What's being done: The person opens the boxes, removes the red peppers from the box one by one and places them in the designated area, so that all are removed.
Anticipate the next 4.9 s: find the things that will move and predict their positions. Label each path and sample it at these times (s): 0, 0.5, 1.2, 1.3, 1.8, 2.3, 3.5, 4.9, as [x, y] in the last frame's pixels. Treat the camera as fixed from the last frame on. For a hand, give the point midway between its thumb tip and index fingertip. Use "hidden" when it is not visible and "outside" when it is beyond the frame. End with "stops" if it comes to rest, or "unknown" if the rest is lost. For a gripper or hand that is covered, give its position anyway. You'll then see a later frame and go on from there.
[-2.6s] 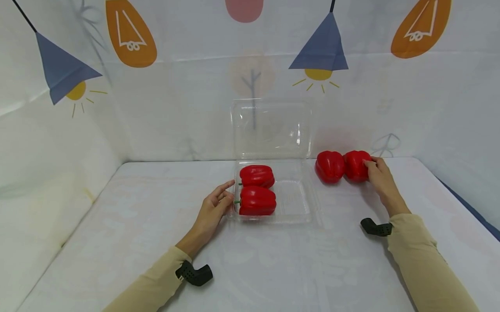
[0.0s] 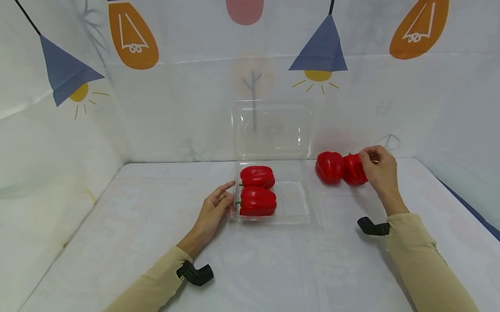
right hand: [367, 152] [349, 155] [314, 172] [309, 175] [292, 187] [279, 195] [271, 202] [274, 200]

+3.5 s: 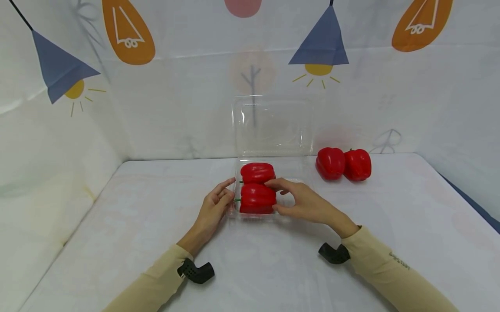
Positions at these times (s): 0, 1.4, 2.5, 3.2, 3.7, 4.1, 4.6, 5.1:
red bell pepper: [258, 198] [259, 196] [265, 188] [278, 178] [288, 176] [294, 174] [313, 169] [333, 170]
right hand: [271, 199] [274, 198] [280, 190] [290, 182] [298, 181] [305, 180] [327, 176] [347, 176]

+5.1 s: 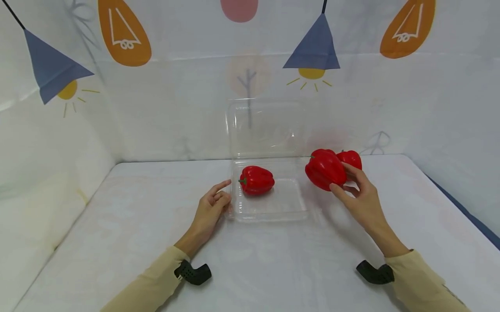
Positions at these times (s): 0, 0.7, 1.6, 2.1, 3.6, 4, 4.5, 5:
red bell pepper: [326, 171] [342, 183] [337, 195] stops
right hand: [339, 176] [357, 188] [351, 200] [348, 198] [352, 191] [337, 193] [317, 197] [298, 197]

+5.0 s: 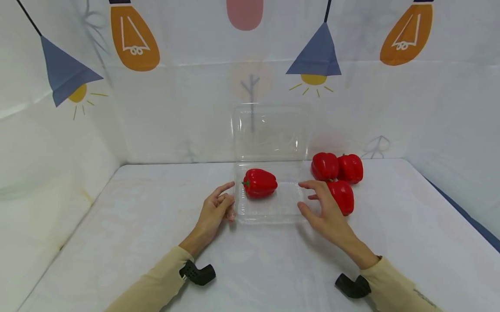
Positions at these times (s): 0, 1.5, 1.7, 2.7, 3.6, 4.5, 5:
red bell pepper: [260, 183] [260, 183] [260, 183] [258, 182] [261, 180] [269, 182] [278, 184]
right hand: [301, 199] [271, 186] [267, 185] [257, 183] [259, 181] [267, 183] [274, 185]

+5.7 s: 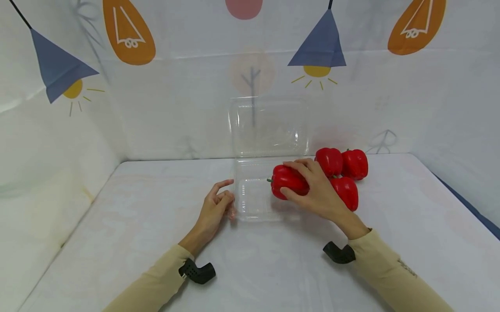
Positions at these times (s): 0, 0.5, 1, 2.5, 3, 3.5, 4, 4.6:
red bell pepper: [290, 182] [296, 178] [305, 175] [347, 171] [355, 170] [365, 174] [373, 178] [376, 188]
right hand: [285, 182] [296, 178] [311, 169] [358, 161] [369, 160] [380, 162] [389, 166] [390, 178]

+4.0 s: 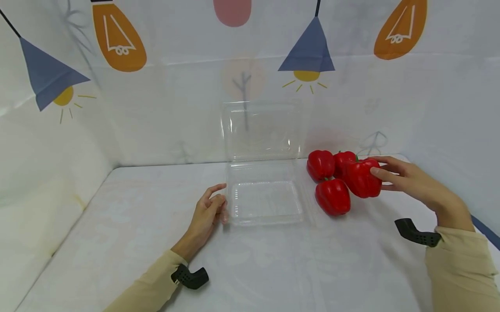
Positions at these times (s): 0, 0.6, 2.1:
red bell pepper: [362, 179] [366, 189] [364, 192]
right hand: [378, 167] [379, 178] [371, 184]

